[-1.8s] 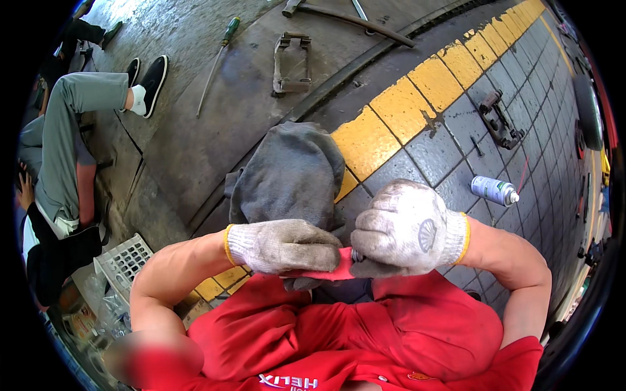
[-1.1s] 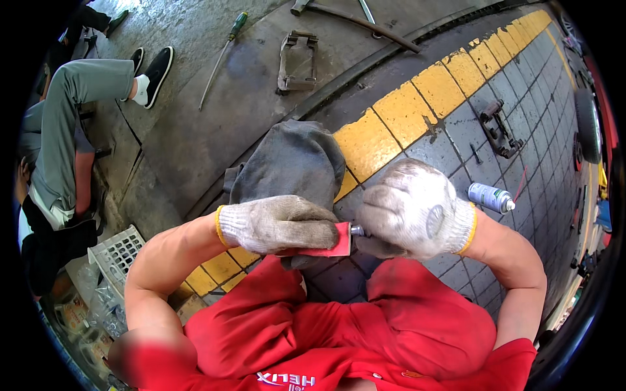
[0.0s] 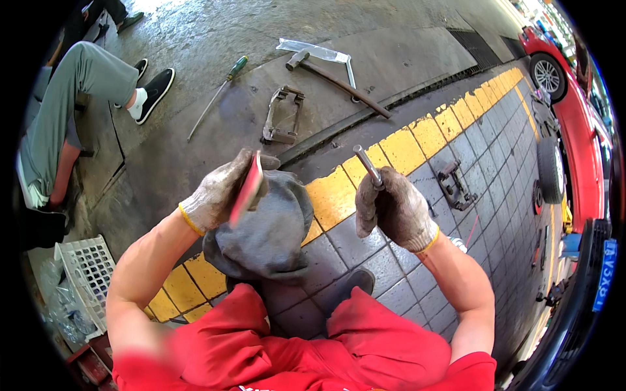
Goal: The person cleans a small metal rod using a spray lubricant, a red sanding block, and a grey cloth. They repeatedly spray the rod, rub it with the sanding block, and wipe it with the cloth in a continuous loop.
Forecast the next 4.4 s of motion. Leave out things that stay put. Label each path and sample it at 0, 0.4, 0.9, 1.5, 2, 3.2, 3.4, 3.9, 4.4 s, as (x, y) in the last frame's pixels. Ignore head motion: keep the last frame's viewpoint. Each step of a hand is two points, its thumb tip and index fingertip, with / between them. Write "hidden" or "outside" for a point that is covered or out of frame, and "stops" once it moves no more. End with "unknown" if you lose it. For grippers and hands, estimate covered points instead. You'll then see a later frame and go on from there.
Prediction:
small metal rod (caliper guide pin): (370, 168) (319, 173) (291, 186) (303, 160) (312, 169) (313, 182) (324, 157) (342, 167) (326, 165)
red and grey sanding block: (247, 188) (255, 189) (260, 191) (285, 182) (294, 180) (285, 187) (289, 187) (298, 202) (285, 196)
left hand: (242, 148)/(274, 166) (257, 167)/(294, 168) (255, 155)/(281, 149) (293, 194)/(302, 173) (306, 187)/(306, 174) (269, 162)/(286, 176) (269, 164)/(291, 167) (303, 202)/(313, 185) (288, 188)/(300, 175)
right hand: (389, 167)/(371, 198) (340, 180)/(331, 199) (303, 207)/(314, 198) (311, 187)/(317, 183) (331, 166)/(330, 156) (330, 181)/(333, 169) (342, 163)/(333, 159) (350, 173)/(323, 178) (341, 174)/(333, 164)

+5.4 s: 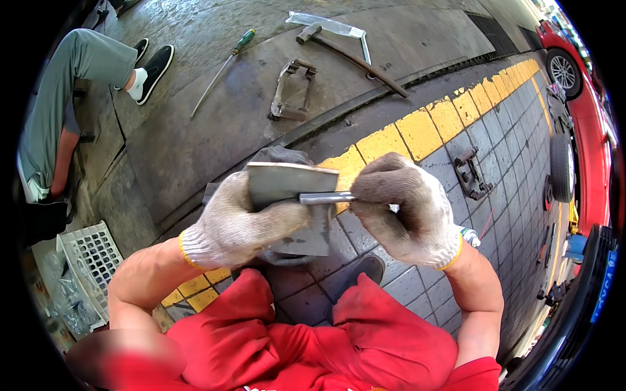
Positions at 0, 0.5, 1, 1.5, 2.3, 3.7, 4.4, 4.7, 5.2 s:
small metal rod (caliper guide pin): (331, 197) (329, 192) (338, 194) (341, 209) (347, 228) (358, 212) (333, 200) (333, 184) hidden
red and grey sanding block: (291, 200) (301, 211) (308, 212) (311, 212) (314, 235) (310, 224) (310, 194) (306, 191) (313, 180)
left hand: (304, 214)/(320, 179) (310, 226)/(326, 204) (320, 227)/(329, 198) (317, 230)/(324, 202) (315, 240)/(322, 213) (331, 254)/(334, 210) (313, 205)/(318, 182) (309, 204)/(313, 178) (312, 200)/(321, 196)
right hand: (358, 211)/(353, 192) (368, 189)/(368, 175) (365, 197)/(356, 177) (356, 217)/(358, 181) (353, 248)/(354, 210) (363, 216)/(372, 190) (342, 216)/(341, 197) (341, 210)/(345, 199) (335, 206)/(348, 205)

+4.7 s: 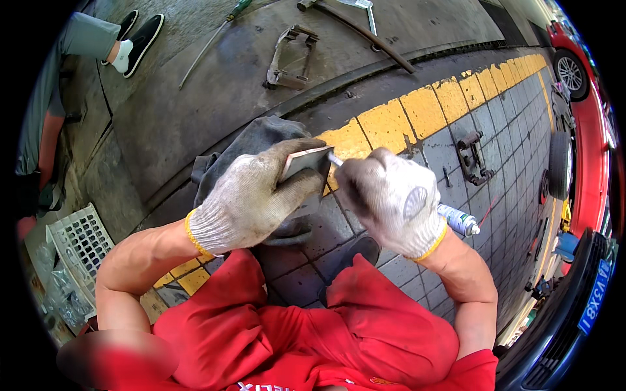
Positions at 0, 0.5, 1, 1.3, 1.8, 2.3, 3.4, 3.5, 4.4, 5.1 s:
small metal rod (caliper guide pin): (336, 160) hidden hidden hidden hidden (353, 144) (373, 145) (366, 151) (345, 145) (353, 149)
red and grey sanding block: (306, 168) (322, 155) (353, 149) (352, 144) (349, 142) (351, 107) (325, 133) (323, 133) (322, 131) (314, 125)
left hand: (309, 183)/(314, 153) (312, 179)/(322, 173) (345, 141)/(352, 131) (343, 137)/(350, 124) (341, 137)/(356, 124) (323, 121)/(335, 129) (335, 154)/(338, 126) (341, 157)/(342, 131) (337, 171)/(340, 133) (319, 142)/(325, 129)
right hand: (345, 191)/(350, 178) (338, 185)/(353, 185) (350, 192)/(355, 188) (350, 184)/(356, 184) (348, 184)/(355, 183) (362, 159)/(371, 153) (389, 177)/(387, 149) (382, 184)/(382, 153) (371, 192)/(367, 157) (367, 200)/(363, 168)

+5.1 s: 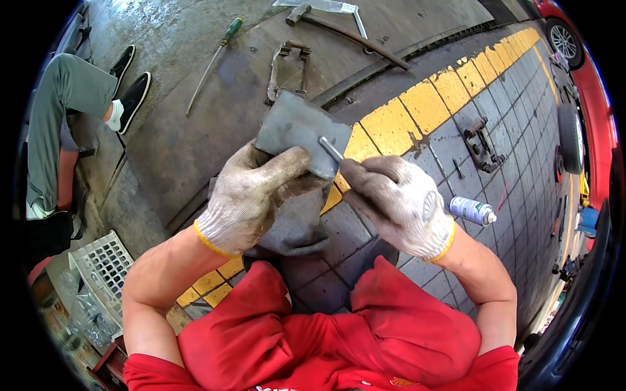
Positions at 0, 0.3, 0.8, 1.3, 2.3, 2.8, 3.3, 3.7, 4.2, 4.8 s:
small metal rod (caliper guide pin): (334, 152) (329, 175) (346, 167) (376, 175) (400, 199) (352, 157) stops
red and grey sanding block: (303, 135) (282, 130) (307, 159) (323, 215) stops
spray lubricant can with red straw: (471, 210) (471, 210) (471, 210) (471, 210) (471, 210) (471, 209) (444, 210) (426, 214) (418, 213) (415, 213)
left hand: (298, 150)/(307, 137) (275, 140)/(281, 133) (297, 166)/(296, 166) (317, 225)/(323, 210) (387, 208)/(389, 189) (349, 164)/(346, 148) (342, 163)/(337, 148) (344, 165)/(337, 149) (341, 166)/(336, 149) (337, 167)/(333, 151)
right hand: (356, 198)/(345, 168) (353, 202)/(346, 181) (369, 174)/(354, 167) (387, 186)/(372, 179) (417, 219)/(411, 210) (467, 209)/(487, 209) (420, 211)/(446, 179) (382, 222)/(396, 190) (374, 219)/(387, 186) (378, 213)/(390, 182)

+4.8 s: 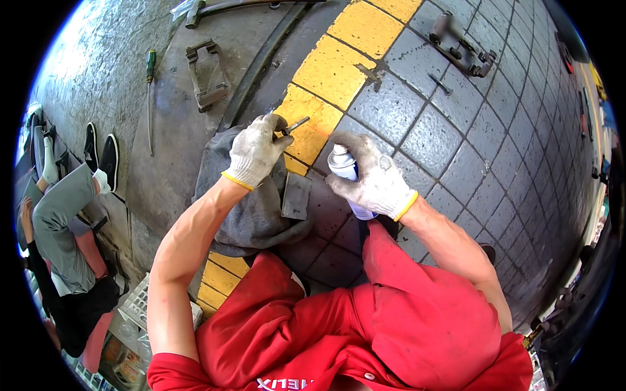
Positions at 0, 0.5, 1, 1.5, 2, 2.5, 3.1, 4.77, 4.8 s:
spray lubricant can with red straw: (349, 179) (348, 177) (347, 173) (341, 179) (344, 173) (343, 169) (338, 164) (332, 177) (327, 177)
left hand: (288, 141)/(278, 126) (287, 140)/(276, 126) (286, 139)/(275, 127) (288, 138)/(276, 128) (284, 131)/(275, 125) stops
right hand: (338, 178)/(337, 138) (335, 175)/(334, 137) (334, 172)/(334, 133) (331, 182)/(327, 141) (334, 170)/(333, 133) (331, 166)/(330, 128) (326, 163)/(324, 127) (325, 180)/(322, 140) (325, 180)/(323, 139)

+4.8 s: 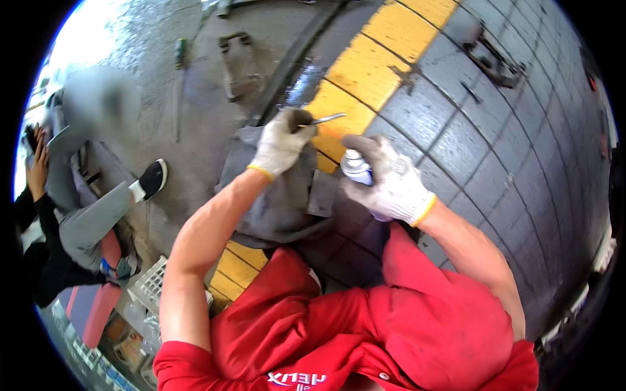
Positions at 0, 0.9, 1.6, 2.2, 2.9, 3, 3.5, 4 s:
small metal rod (caliper guide pin): (327, 119) (318, 111) (318, 116) (319, 118) (329, 129) (329, 131) (316, 118) (260, 136)
spray lubricant can with red straw: (364, 180) (385, 181) (384, 182) (403, 176) (500, 169) (500, 166) hidden hidden
left hand: (320, 127)/(314, 121) (308, 116)/(311, 117) (305, 119)/(309, 120) (308, 120)/(311, 119) (324, 129)/(338, 128) (327, 132)/(341, 132) (301, 130)/(326, 128) (255, 152)/(284, 144)
right hand: (359, 182)/(361, 142) (369, 182)/(379, 137) (368, 179)/(374, 137) (388, 172)/(406, 127) (505, 162)/(534, 162) (504, 162)/(532, 160) (395, 146)/(380, 104) (278, 167)/(274, 139)

